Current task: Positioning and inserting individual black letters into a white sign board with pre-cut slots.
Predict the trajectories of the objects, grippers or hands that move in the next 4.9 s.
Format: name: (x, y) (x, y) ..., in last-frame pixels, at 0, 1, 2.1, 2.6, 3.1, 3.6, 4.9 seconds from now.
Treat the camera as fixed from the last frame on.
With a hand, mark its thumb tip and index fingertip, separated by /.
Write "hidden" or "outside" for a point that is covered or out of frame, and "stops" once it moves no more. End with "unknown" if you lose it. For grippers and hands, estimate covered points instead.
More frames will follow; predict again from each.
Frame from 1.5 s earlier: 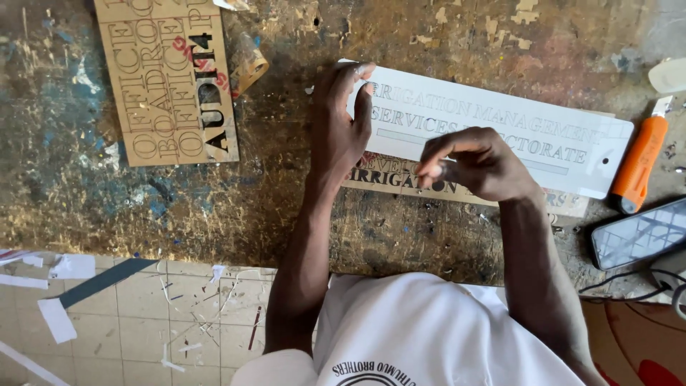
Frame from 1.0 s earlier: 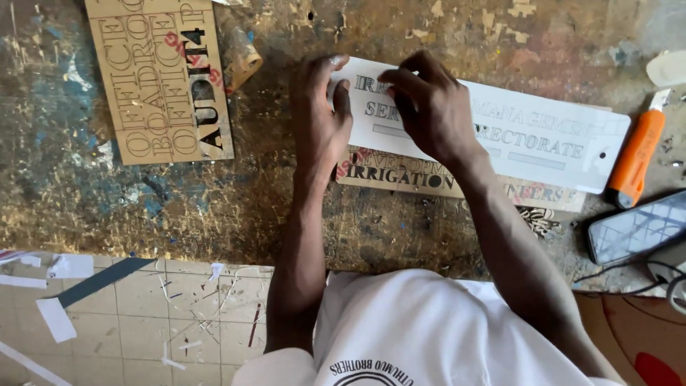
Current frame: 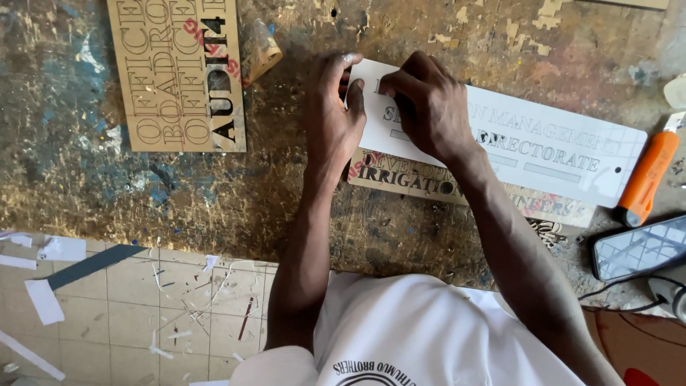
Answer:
right hand: (395, 83)/(388, 89) (391, 84)/(384, 82) (387, 82)/(384, 87) (393, 82)/(391, 80) (401, 83)/(395, 88) (387, 95)/(387, 80) (409, 86)/(394, 84)

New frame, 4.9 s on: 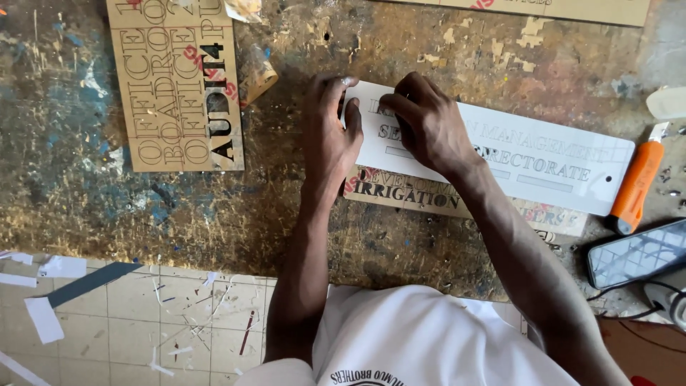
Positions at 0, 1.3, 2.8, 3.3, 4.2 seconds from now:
right hand: (401, 104)/(386, 102) (396, 106)/(385, 108) (405, 112)/(389, 102) (405, 122)/(390, 116) (407, 102)/(397, 110)

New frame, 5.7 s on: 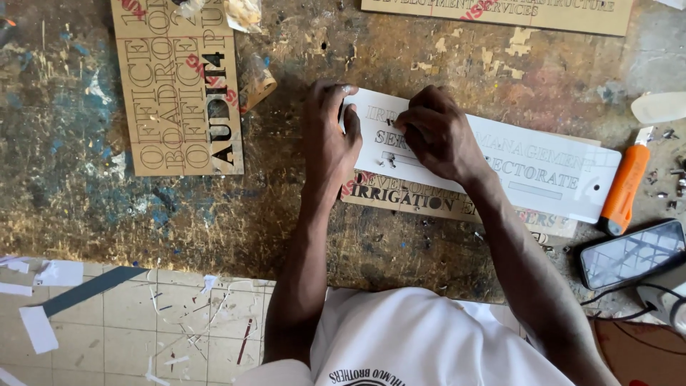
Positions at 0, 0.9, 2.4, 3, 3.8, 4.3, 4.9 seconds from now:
right hand: (401, 124)/(398, 126) (415, 188)/(404, 185) (396, 168)/(388, 137) (390, 134)/(385, 130) (390, 140)/(382, 137) (386, 137)/(385, 139) (401, 144)/(400, 135)

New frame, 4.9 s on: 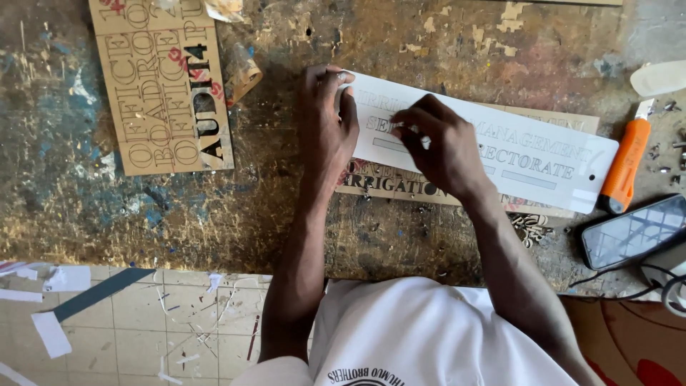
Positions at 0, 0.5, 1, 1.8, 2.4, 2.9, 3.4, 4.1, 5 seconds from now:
right hand: (394, 130)/(392, 120) (388, 117)/(381, 117) (396, 124)/(387, 125) (402, 164)/(402, 165) (407, 121)/(398, 123) (406, 123)/(396, 119) (400, 129)/(395, 126) (410, 127)/(403, 133) (417, 147)/(414, 147)

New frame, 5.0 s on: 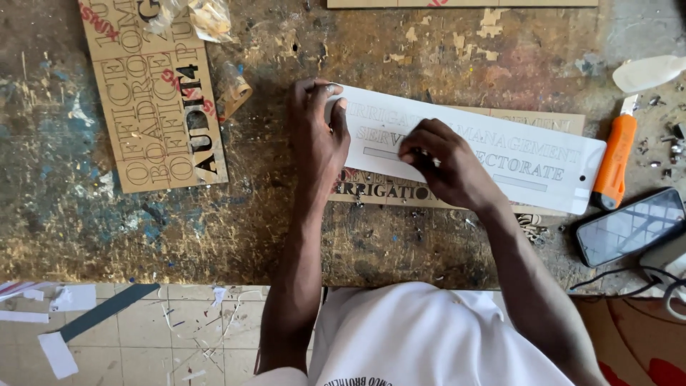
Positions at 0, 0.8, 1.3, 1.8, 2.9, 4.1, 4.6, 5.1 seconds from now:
left hand: (340, 102)/(339, 95) (339, 103)/(336, 92) (338, 104)/(340, 97) (388, 126)/(391, 112) (387, 120)/(387, 111) stops
right hand: (403, 154)/(400, 155) (389, 161)/(377, 129) (402, 191)/(383, 167) (397, 131)/(394, 137) (413, 132)/(409, 136) (419, 144)/(408, 144) (421, 134)/(409, 138) (415, 141)/(408, 146)

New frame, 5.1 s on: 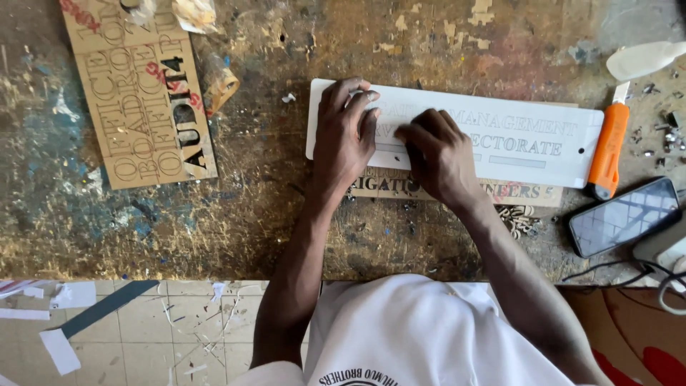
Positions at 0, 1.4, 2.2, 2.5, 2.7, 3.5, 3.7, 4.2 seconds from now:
left hand: (377, 109)/(377, 99) (377, 109)/(379, 99) (410, 143)/(396, 143) (419, 149)/(418, 147) (408, 132)/(416, 131) (404, 131)/(414, 126) stops
right hand: (406, 132)/(399, 136) (416, 147)/(407, 147) (437, 172)/(428, 170) (432, 159)/(420, 149) (431, 171)/(417, 169) (439, 131)/(420, 135) (434, 121)/(418, 128) (437, 125)/(423, 131)

